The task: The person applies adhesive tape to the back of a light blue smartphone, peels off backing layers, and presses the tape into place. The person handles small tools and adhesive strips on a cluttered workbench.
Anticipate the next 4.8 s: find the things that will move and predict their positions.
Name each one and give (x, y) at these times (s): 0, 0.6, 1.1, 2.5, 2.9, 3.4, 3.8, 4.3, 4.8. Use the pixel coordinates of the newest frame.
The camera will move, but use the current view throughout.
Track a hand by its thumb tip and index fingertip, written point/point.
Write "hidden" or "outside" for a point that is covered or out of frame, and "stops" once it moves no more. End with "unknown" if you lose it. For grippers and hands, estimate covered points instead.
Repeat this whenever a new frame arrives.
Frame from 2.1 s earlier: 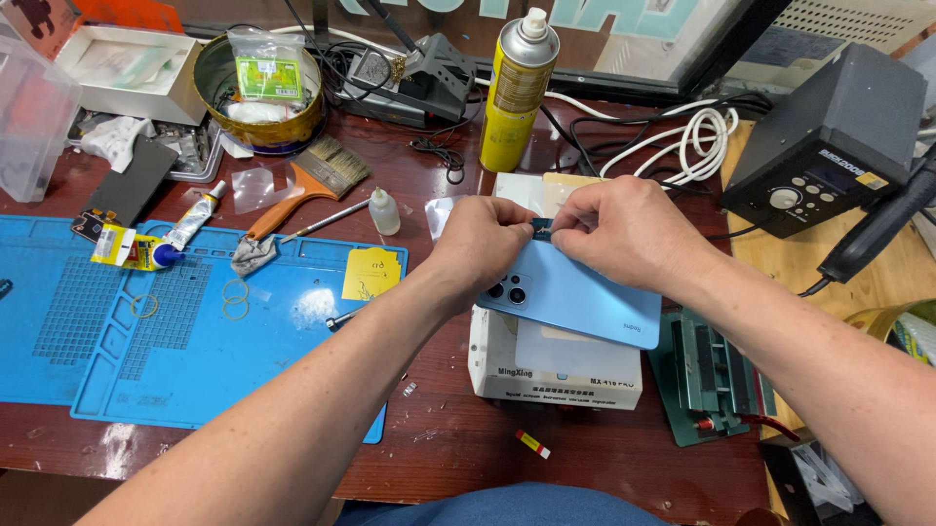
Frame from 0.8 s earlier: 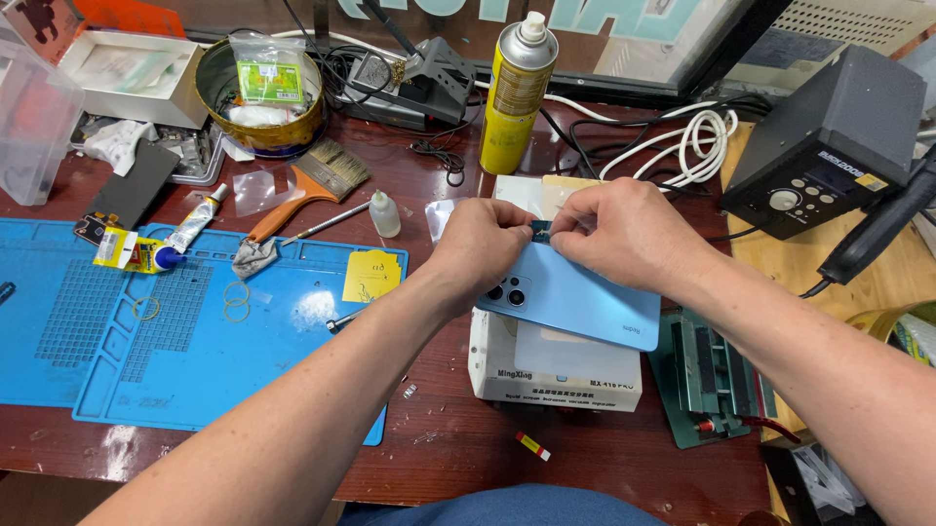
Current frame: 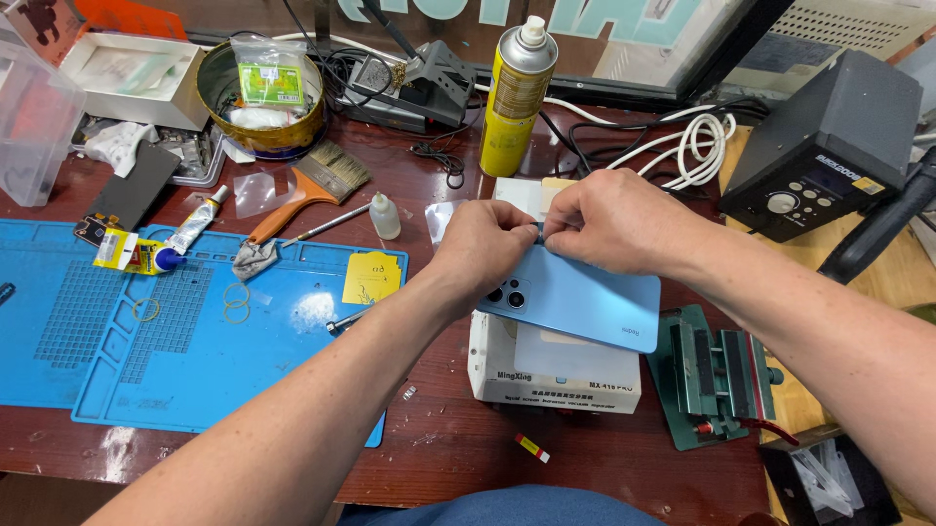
double-edge razor blade: (538, 231) (535, 227) (535, 230) (522, 209) (506, 204) (473, 200) (580, 195) (595, 206) (605, 250)
left hand: (532, 231)/(534, 236) (524, 232)/(527, 238) (523, 235)/(524, 241) (515, 219)/(519, 226) (502, 213)/(509, 226) (460, 213)/(462, 221) (554, 195)/(550, 193) (571, 209)/(560, 211) (582, 259)/(583, 232)
right hand: (555, 247)/(556, 238) (552, 253)/(557, 248) (550, 253)/(554, 249) (551, 249)/(545, 236) (559, 237)/(552, 232) (579, 200)/(578, 190) (596, 178)/(606, 178) (621, 215)/(620, 156) (614, 263)/(608, 246)

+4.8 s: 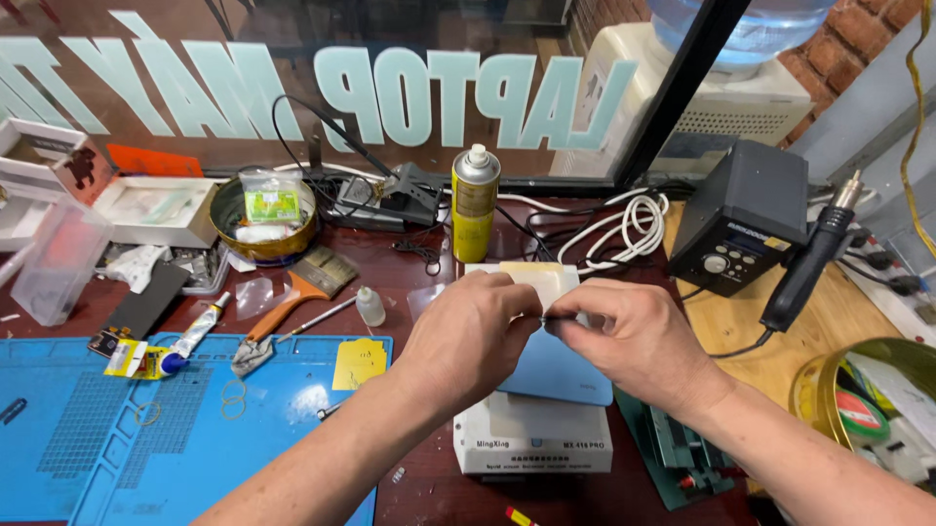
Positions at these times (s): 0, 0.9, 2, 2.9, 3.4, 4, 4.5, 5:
double-edge razor blade: (553, 319) (532, 328) (525, 323) (520, 314) (519, 314) (505, 318) stops
left hand: (533, 328)/(532, 305) (505, 349)/(475, 307) stops
right hand: (562, 329)/(556, 314) (543, 337)/(539, 325) (536, 330)/(533, 320) (528, 321)/(526, 307) (532, 324)/(527, 305) (515, 326)/(523, 320) stops

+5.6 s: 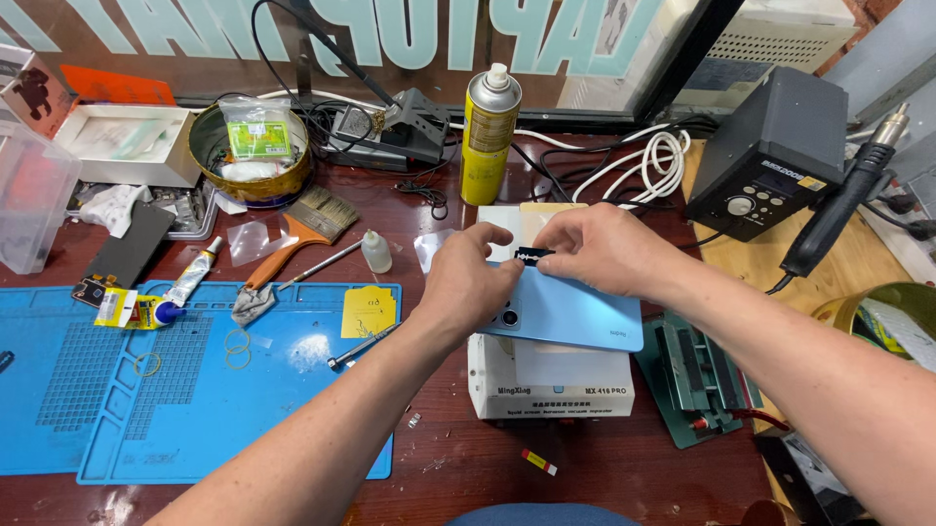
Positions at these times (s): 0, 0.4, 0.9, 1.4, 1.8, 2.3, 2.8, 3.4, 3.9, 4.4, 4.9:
left hand: (519, 265)/(504, 236) (517, 256)/(517, 256) (517, 269)/(516, 252) (516, 270)/(513, 253) (523, 256)/(517, 255) (525, 253)/(518, 259) (526, 257)/(512, 262) (525, 255)/(513, 264) (524, 255)/(513, 263) (530, 255)/(513, 255) (529, 258)/(517, 262)
right hand: (543, 269)/(540, 254) (559, 266)/(551, 256) (550, 270)/(555, 262) (546, 269)/(549, 260) (548, 271)/(557, 264) (551, 266)/(555, 268) (556, 265)/(572, 243) (552, 248)/(546, 240) (547, 257)/(552, 265) stops

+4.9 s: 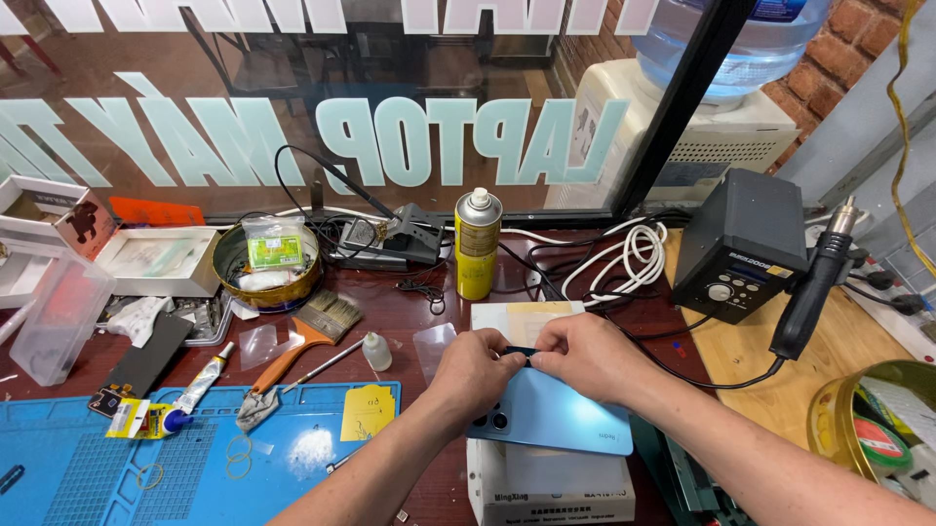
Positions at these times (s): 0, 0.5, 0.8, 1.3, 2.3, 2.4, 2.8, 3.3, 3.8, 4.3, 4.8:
right hand: (538, 363)/(546, 363) (537, 363)/(548, 365) (537, 363)/(547, 365) (547, 354)/(547, 346) (531, 363)/(530, 356) stops

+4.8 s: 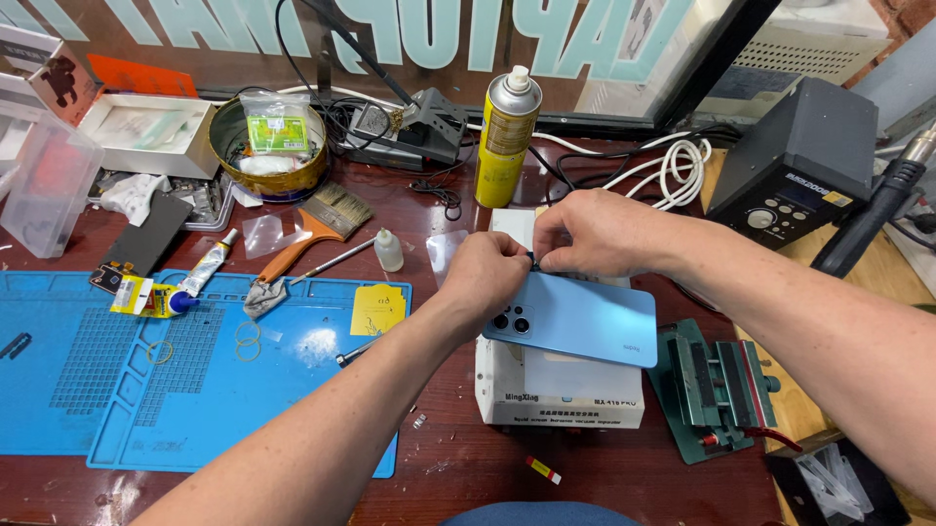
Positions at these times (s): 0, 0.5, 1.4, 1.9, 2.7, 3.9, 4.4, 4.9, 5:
double-edge razor blade: (532, 260) (532, 261) (533, 261) (501, 243) (374, 313) stops
clear plastic film piece: (443, 253) (443, 253) (443, 253) (443, 253) (443, 253) (443, 253) (443, 253) (467, 272) (471, 285)
left hand: (524, 260)/(525, 267) (524, 261)/(526, 268) (522, 256)/(523, 263) (479, 250)/(485, 254) (480, 277)/(471, 299) (535, 282)/(518, 277) (451, 254)/(449, 253) (458, 313)/(445, 304) (450, 305)/(447, 303)
right hand: (548, 270)/(549, 261) (548, 273)/(549, 264) (550, 273)/(551, 266) (549, 275)/(551, 269) (545, 272)/(540, 264) (549, 268)/(550, 267) (562, 193)/(563, 191) (632, 227)/(624, 227) (631, 215)/(618, 214)

